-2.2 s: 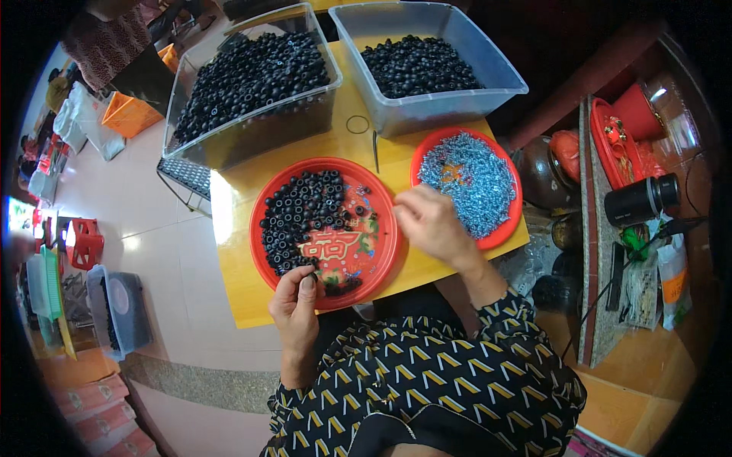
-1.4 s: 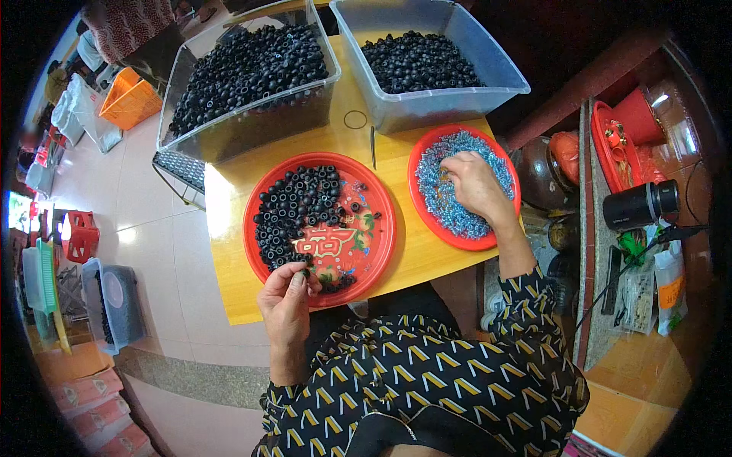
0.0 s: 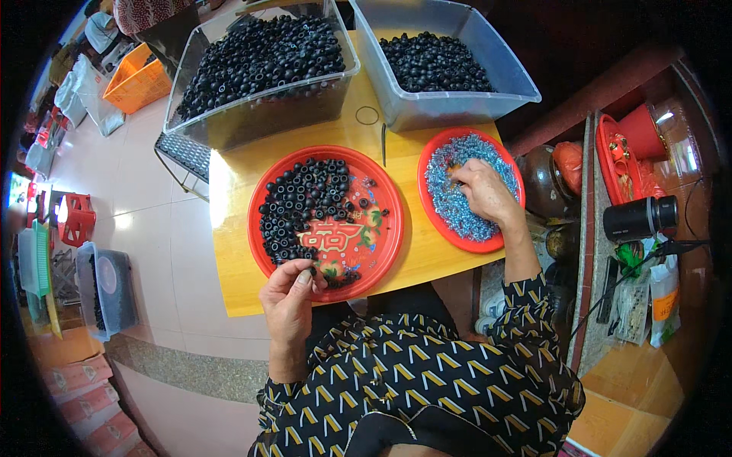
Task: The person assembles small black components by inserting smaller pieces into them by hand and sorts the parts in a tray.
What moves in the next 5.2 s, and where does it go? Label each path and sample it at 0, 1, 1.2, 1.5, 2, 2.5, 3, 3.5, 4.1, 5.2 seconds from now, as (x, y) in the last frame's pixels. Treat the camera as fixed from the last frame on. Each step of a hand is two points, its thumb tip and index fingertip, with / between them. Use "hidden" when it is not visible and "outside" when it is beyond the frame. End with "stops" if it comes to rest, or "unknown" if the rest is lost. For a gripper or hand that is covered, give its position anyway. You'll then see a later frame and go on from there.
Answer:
black round plastic shell: (311, 271) (324, 282) (328, 283) (324, 279) (280, 282) (285, 284) (303, 281) (328, 277) (332, 276) (336, 284)
small black plastic insert: hidden hidden hidden hidden hidden hidden hidden (349, 260) (349, 267) (342, 282)
left hand: (306, 274)/(309, 261) (321, 291)/(321, 270) (325, 292)/(323, 272) (321, 288)/(319, 269) (278, 293)/(275, 273) (282, 294)/(281, 274) (300, 290)/(299, 271) (330, 285)/(325, 266) (335, 285)/(329, 266) (339, 291)/(338, 275)
right hand: (464, 186)/(459, 178) (355, 271)/(355, 264) (342, 284)/(338, 276) (349, 282)/(336, 267) (362, 267)/(353, 261) (358, 271)/(352, 267) (352, 267)/(340, 259) (354, 253)/(345, 253) (354, 260)/(347, 259) (347, 274)/(345, 275)

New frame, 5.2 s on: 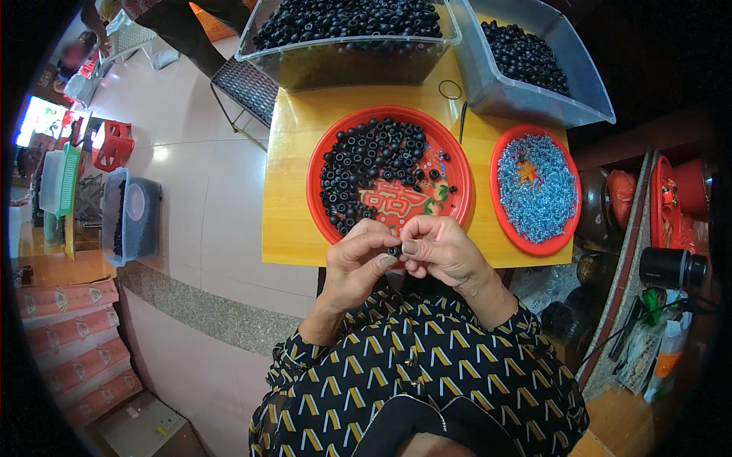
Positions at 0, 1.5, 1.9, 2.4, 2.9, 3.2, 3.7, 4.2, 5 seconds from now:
black round plastic shell: (392, 250) (400, 261) (397, 248) (393, 241) (388, 239) (386, 238) (387, 241) (391, 249) (416, 234)
small black plastic insert: (399, 249) hidden hidden hidden (405, 232) (402, 237) (402, 242) (398, 249) hidden
left hand: (393, 257)/(397, 241) (407, 270)/(409, 256) (407, 261)/(406, 244) (397, 250)/(398, 231) (389, 248)/(390, 233) (384, 249)/(386, 227) (387, 249)/(388, 229) (393, 255)/(394, 238) (415, 252)/(409, 219)
right hand: (408, 242)/(404, 243) (413, 261)/(398, 264) (407, 243)/(398, 257) (405, 231)/(397, 228) (413, 230)/(407, 224) (410, 234)/(402, 225) (408, 241)/(403, 234) (405, 247)/(401, 237) (422, 235)/(416, 234)

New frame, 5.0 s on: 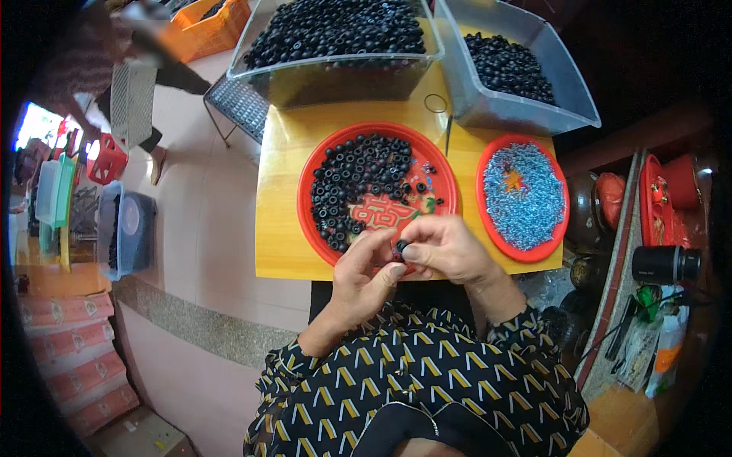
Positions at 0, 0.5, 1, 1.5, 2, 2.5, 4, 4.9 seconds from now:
left hand: (402, 264)/(395, 232) (570, 337)/(550, 343) (600, 353)/(603, 354) (624, 365)/(594, 366) (626, 353)/(610, 357) (617, 376)/(619, 357) (361, 233)/(363, 219) (359, 240)/(365, 228)
right hand: (408, 247)/(403, 247) (530, 64)/(538, 52) (534, 64)/(533, 59) (529, 65)/(528, 61) (532, 66)/(529, 64) (527, 63)/(526, 61) (417, 235)/(414, 231) (391, 236)/(389, 224)

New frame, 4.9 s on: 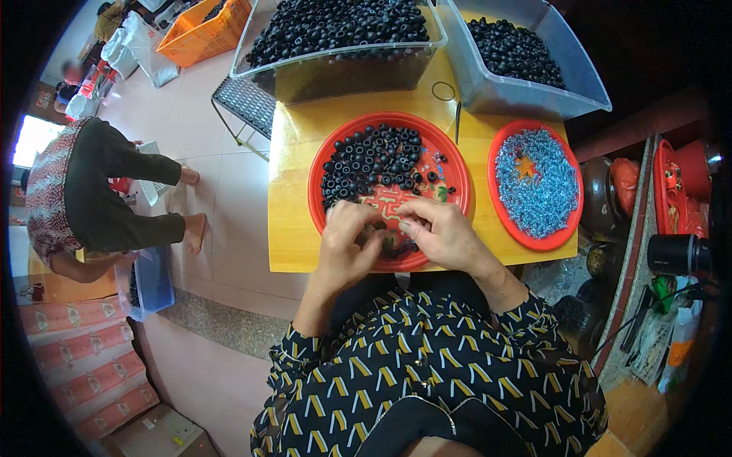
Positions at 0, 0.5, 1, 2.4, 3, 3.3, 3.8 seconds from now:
black round plastic shell: hidden hidden hidden hidden (397, 209) (380, 228) (380, 239)
left hand: (372, 231)/(378, 219) (391, 243)/(383, 224) (362, 237)/(360, 231) (402, 204)/(408, 190) (397, 216)/(402, 202) (374, 234)/(379, 215) (370, 242)/(378, 230)
right hand: (404, 227)/(402, 215) (408, 223)/(401, 215) (499, 142)/(502, 131) (432, 217)/(428, 210) (430, 219)/(426, 212) (413, 226)/(407, 217) (403, 238)/(399, 228)

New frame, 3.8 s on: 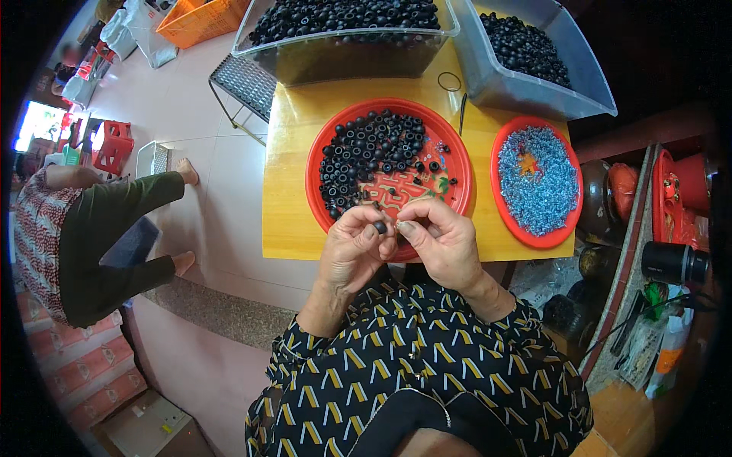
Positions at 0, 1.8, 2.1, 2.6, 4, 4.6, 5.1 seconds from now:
black round plastic shell: (380, 227) (372, 226) (379, 228) (382, 230) (397, 249) hidden hidden
small black plastic insert: hidden (403, 217) (400, 224) (393, 231) hidden hidden hidden
left hand: (369, 229)/(378, 217) (367, 232)/(371, 214) (373, 235)/(375, 214) (380, 239)/(381, 220) (398, 255)/(398, 242) (371, 236)/(364, 214) (360, 216)/(369, 201)
right hand: (403, 227)/(400, 217) (403, 221)/(392, 215) (405, 225)/(396, 215) (399, 230)/(394, 222) (408, 246)/(392, 243) (538, 79)/(509, 75) (454, 189)/(452, 181)

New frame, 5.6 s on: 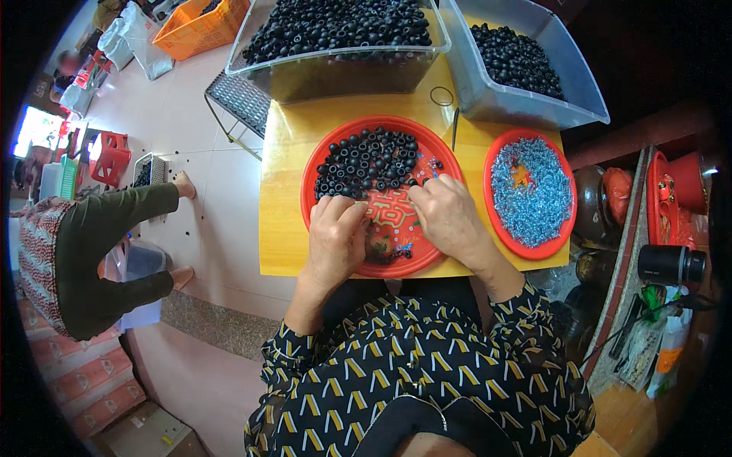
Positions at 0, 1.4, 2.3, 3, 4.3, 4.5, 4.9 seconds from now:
tiny bluish metal spring: hidden hidden (435, 226) (433, 223) (399, 241) (391, 244) (387, 250)
left hand: (358, 223)/(365, 208) (409, 211)/(407, 194) (401, 223)/(407, 213) (431, 198)/(429, 184) (363, 242)/(372, 225) (364, 245)/(375, 231) (377, 247)/(380, 234)
right hand: (421, 203)/(422, 199) (436, 192)/(435, 186) (439, 229)/(435, 220) (438, 224)/(432, 220) (407, 246)/(404, 234) (399, 246)/(397, 238) (396, 256)/(395, 248)

